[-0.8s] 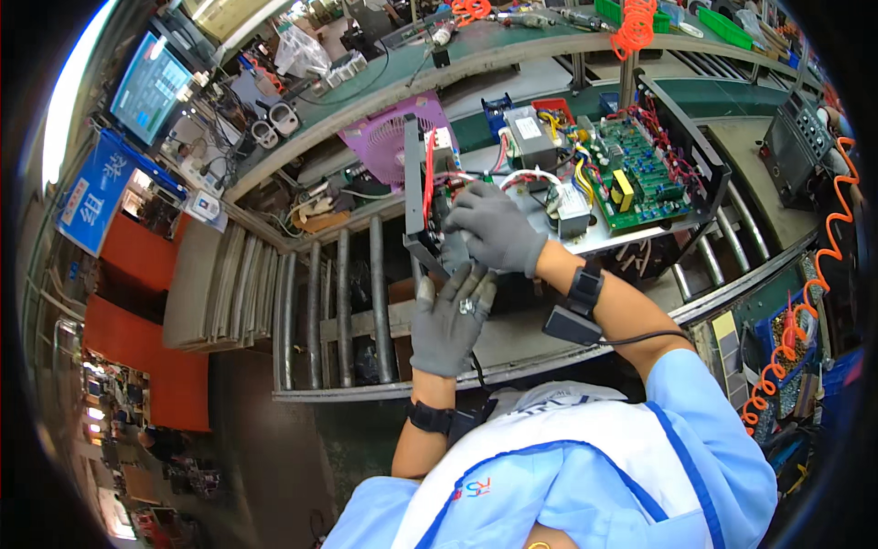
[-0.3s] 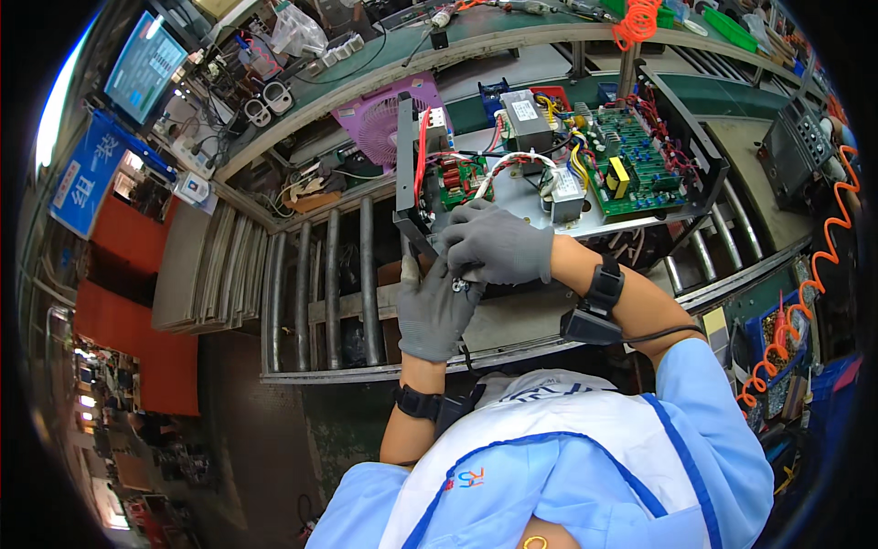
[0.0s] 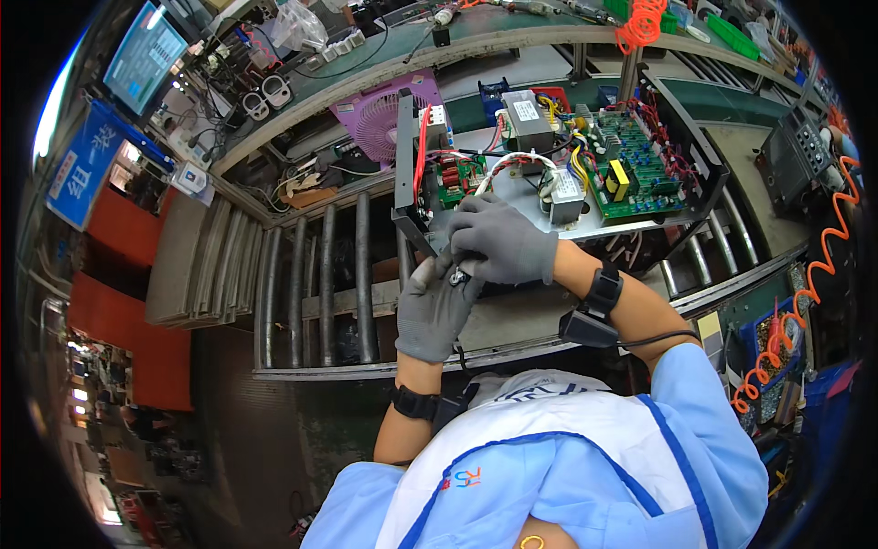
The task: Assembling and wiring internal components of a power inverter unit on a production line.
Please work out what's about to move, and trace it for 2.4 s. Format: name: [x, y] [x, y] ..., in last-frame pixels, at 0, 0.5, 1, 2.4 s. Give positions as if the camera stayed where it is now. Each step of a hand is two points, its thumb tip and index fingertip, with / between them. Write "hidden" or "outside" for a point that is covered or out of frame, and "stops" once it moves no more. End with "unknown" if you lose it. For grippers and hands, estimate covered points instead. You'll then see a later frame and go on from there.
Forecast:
left hand: [423, 260]/[457, 238] [458, 279]/[464, 249] [459, 284]/[459, 246] [439, 292]/[444, 263]
right hand: [470, 267]/[463, 257] [477, 273]/[467, 260] [471, 266]/[462, 253] [450, 203]/[445, 195]

